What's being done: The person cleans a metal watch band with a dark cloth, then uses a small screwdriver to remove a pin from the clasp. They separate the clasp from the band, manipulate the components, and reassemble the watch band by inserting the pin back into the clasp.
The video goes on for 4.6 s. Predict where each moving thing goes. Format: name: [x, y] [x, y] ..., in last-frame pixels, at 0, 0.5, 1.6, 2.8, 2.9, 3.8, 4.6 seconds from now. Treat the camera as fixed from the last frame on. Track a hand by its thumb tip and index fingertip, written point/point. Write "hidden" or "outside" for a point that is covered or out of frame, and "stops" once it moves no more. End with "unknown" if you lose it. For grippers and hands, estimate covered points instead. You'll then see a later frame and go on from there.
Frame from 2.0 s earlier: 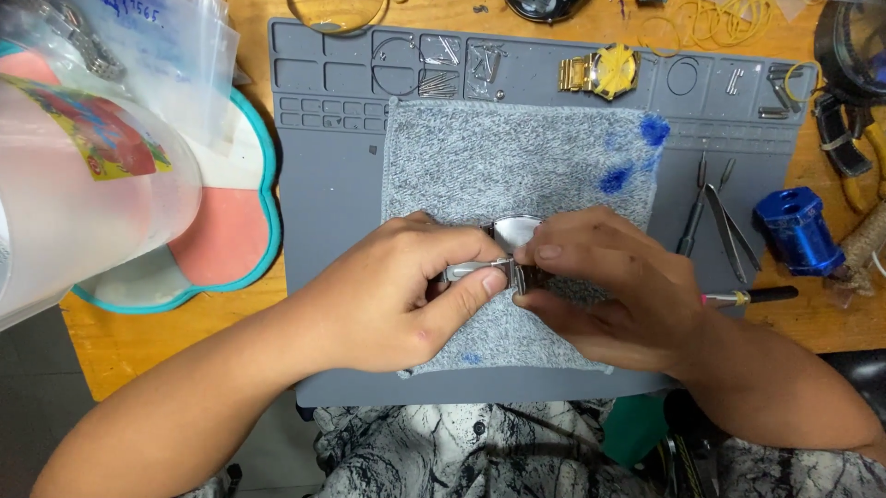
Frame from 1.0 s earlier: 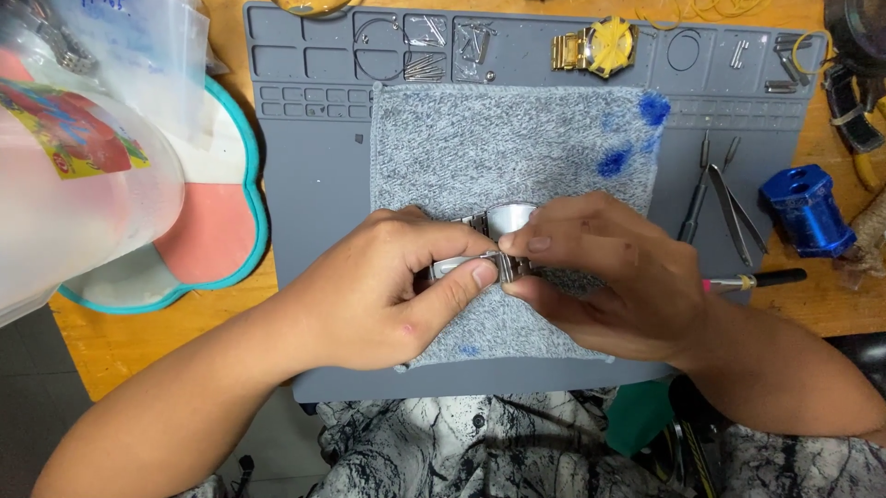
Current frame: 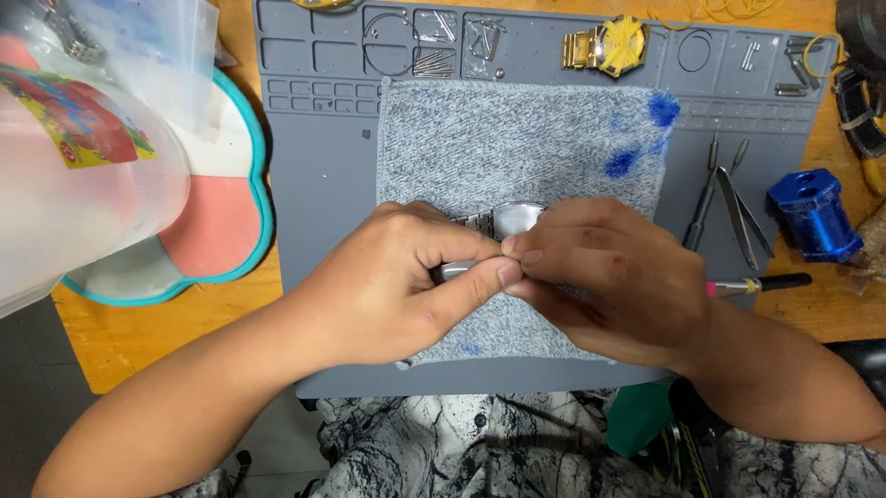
silver metal-band wristwatch: [501, 232] [501, 236] [533, 239] [525, 239] [527, 236] [495, 213] [492, 221]
dark gray precision screwdriver: [699, 219] [699, 219] [718, 239] [861, 329] outside [674, 268] [667, 266]
left hand: [514, 274]/[504, 301] [507, 261]/[508, 299] [502, 249]/[496, 278] [497, 244]/[504, 263] [499, 242]/[502, 264] [483, 224]/[453, 280] [482, 226]/[464, 275]
right hand: [514, 283]/[522, 261] [508, 289]/[525, 249] [713, 249]/[738, 226] [885, 289]/[870, 261] outside [534, 277]/[551, 248] [529, 275]/[547, 248]

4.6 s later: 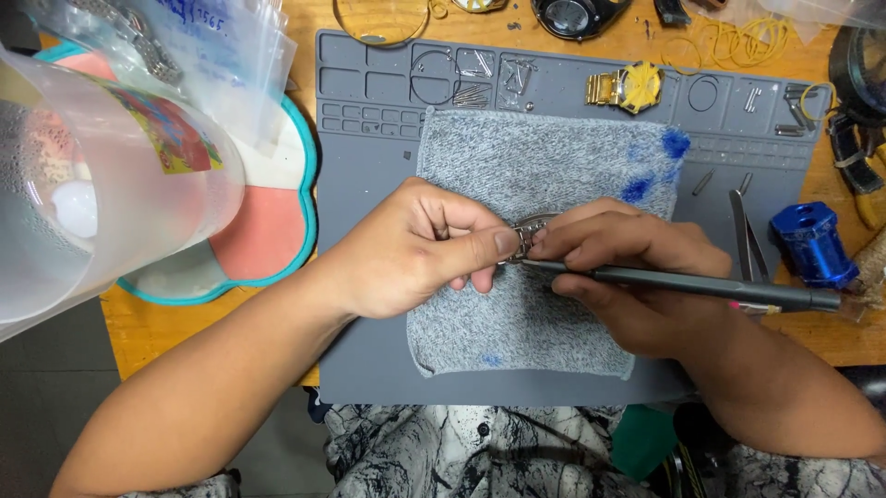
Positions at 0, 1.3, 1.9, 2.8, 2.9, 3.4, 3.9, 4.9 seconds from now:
silver metal-band wristwatch: [523, 238] [527, 240] [523, 241] [525, 253] [525, 254] [525, 258] [527, 262] [533, 268]
dark gray precision screwdriver: [678, 282] [680, 278] [675, 291] [597, 308] [598, 307] [611, 312] [616, 318] [630, 329]
left hand: [514, 242]/[495, 285] [516, 243]/[490, 289] [513, 242]/[489, 282] [519, 251]/[499, 290] [519, 252]/[502, 288] [505, 260]/[490, 300] [510, 266]/[484, 299] [518, 264]/[515, 295]
right hand: [555, 286]/[572, 263] [555, 284]/[571, 262] [549, 281]/[560, 270] [524, 272]/[540, 255] [524, 273]/[540, 256] [535, 287]/[557, 269] [540, 291]/[558, 278] [548, 290]/[574, 271]

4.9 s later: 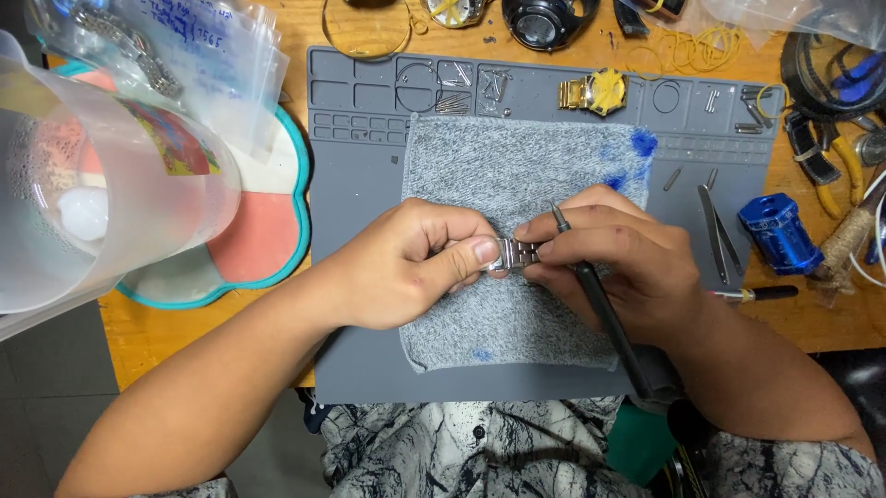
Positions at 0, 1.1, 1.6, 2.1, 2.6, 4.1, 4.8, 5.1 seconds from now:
silver metal-band wristwatch: [511, 253] [520, 233] [532, 216] [527, 236] [548, 196] [514, 211] [522, 235] [508, 225]
dark gray precision screwdriver: [599, 303] [628, 293] [668, 285] [646, 304] [709, 275] [598, 324] [669, 342] [629, 308]
left hand: [497, 251]/[497, 281] [495, 272]/[519, 205] [490, 233]/[489, 200] [488, 256]/[517, 189] [487, 222]/[480, 188] [520, 278]/[519, 267] [493, 247]/[516, 191] [494, 235]/[498, 194]
right hand: [525, 273]/[547, 252] [558, 260]/[592, 242] [594, 238]/[635, 219] [569, 258]/[602, 246] [634, 222]/[685, 203] [538, 289]/[539, 282] [581, 301]/[606, 302] [539, 289]/[589, 247]

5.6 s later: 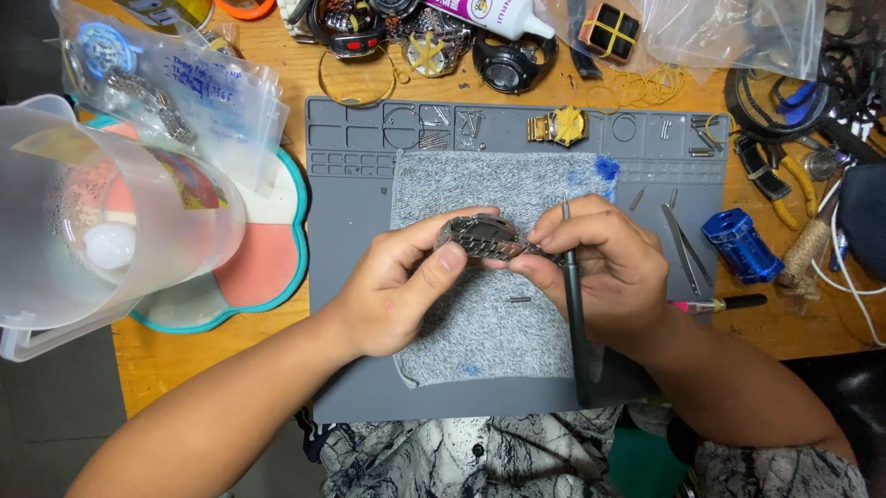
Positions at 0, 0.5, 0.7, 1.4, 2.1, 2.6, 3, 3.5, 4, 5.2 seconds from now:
silver metal-band wristwatch: [490, 239] [482, 249] [463, 237] [467, 231] [471, 234] [481, 247] [493, 242] [495, 231] [477, 239] [467, 244]
dark gray precision screwdriver: [574, 302] [601, 303] [587, 301] [592, 295] [669, 296] [636, 235] stops
left hand: [458, 254]/[495, 216] [469, 239]/[500, 273] [432, 208]/[485, 245] [490, 277]/[504, 250] [467, 276]/[484, 252] [459, 267]/[475, 235] [468, 263]/[477, 223] [457, 256]/[470, 207] [455, 242]/[453, 185] [466, 249]/[468, 194]
right hand: [517, 265]/[548, 248] [539, 260]/[542, 244] [527, 283]/[515, 241] [527, 247]/[525, 227] [674, 238]/[633, 185] [491, 254]/[495, 225] [508, 248]/[515, 221] [532, 237]/[506, 197] [516, 247]/[485, 277] [472, 264]/[472, 207]

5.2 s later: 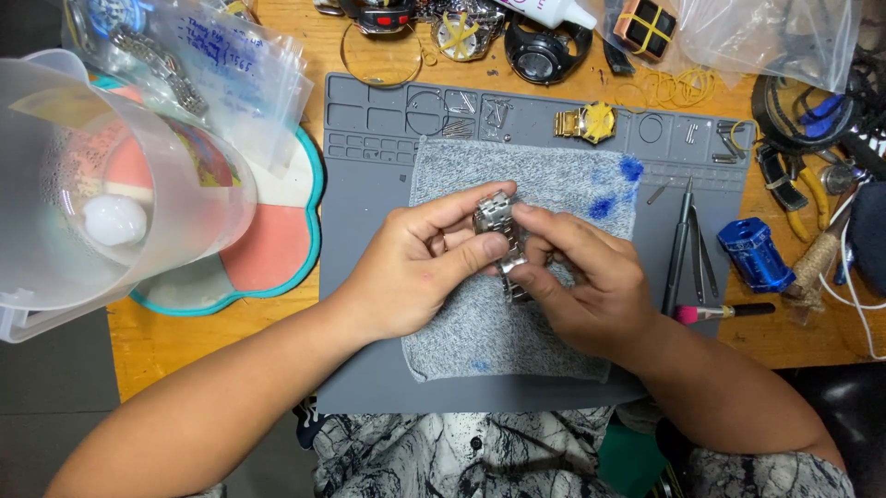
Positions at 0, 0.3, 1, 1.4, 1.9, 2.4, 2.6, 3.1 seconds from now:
silver metal-band wristwatch: [503, 242] [501, 253] [487, 228] [484, 219] [520, 206] [560, 240] [553, 237] [518, 238]
left hand: [499, 246]/[504, 190] [495, 227]/[518, 210] [463, 186]/[494, 194] [465, 188]/[487, 181] [486, 235]/[487, 173] [503, 264]/[537, 216] [517, 292]/[549, 233] [510, 280]/[515, 244]
right hand: [509, 263]/[513, 205] [498, 267]/[500, 209] [502, 278]/[515, 204] [513, 261]/[523, 210] [553, 239]/[565, 189] [599, 238]/[617, 179] [571, 243]/[603, 180] [538, 238]/[566, 170]

